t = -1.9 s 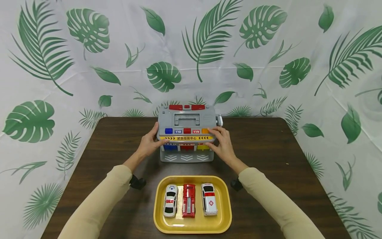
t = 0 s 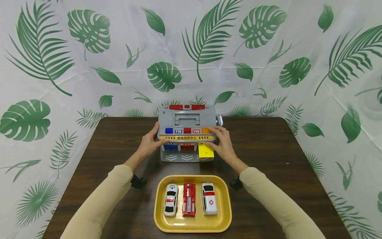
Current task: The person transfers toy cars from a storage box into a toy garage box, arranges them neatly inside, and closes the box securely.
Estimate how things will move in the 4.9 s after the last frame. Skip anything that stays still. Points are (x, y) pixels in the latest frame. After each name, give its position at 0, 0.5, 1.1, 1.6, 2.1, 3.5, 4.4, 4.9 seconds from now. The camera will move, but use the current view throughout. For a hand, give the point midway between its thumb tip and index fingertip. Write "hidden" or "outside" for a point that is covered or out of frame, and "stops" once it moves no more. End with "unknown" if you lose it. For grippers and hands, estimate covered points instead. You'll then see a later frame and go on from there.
white toy ambulance: (209, 199) (209, 199) (209, 199) (209, 199) (209, 199) (204, 198) (203, 197) (209, 187)
right hand: (209, 136) (216, 140) (218, 165) (217, 188) (215, 195) (208, 197) (206, 197) (212, 187)

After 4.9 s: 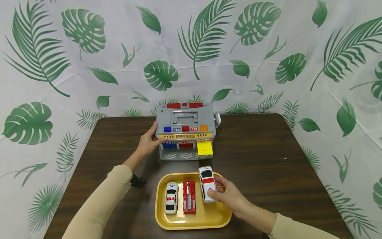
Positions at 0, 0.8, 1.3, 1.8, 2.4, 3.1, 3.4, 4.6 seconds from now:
white toy ambulance: (208, 185) (226, 152) (219, 157) (214, 158) (208, 158) (206, 158) (206, 158) hidden
right hand: (211, 184) (229, 153) (222, 157) (217, 158) (211, 155) (209, 153) stops

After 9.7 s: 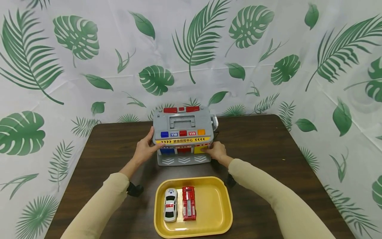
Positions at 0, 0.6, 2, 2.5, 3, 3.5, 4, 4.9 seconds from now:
right hand: (207, 151) (207, 150) (207, 149) (207, 148) (207, 149) (209, 150) (213, 149) (199, 139)

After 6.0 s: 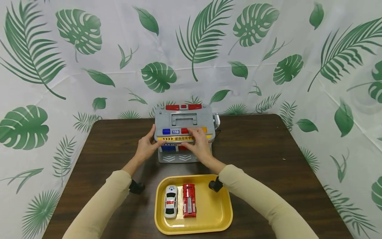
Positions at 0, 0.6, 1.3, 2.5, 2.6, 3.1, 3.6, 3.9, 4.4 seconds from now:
right hand: (186, 136) (186, 136) (186, 137) (186, 137) (186, 137) (186, 136) (192, 145) (195, 169) (196, 192)

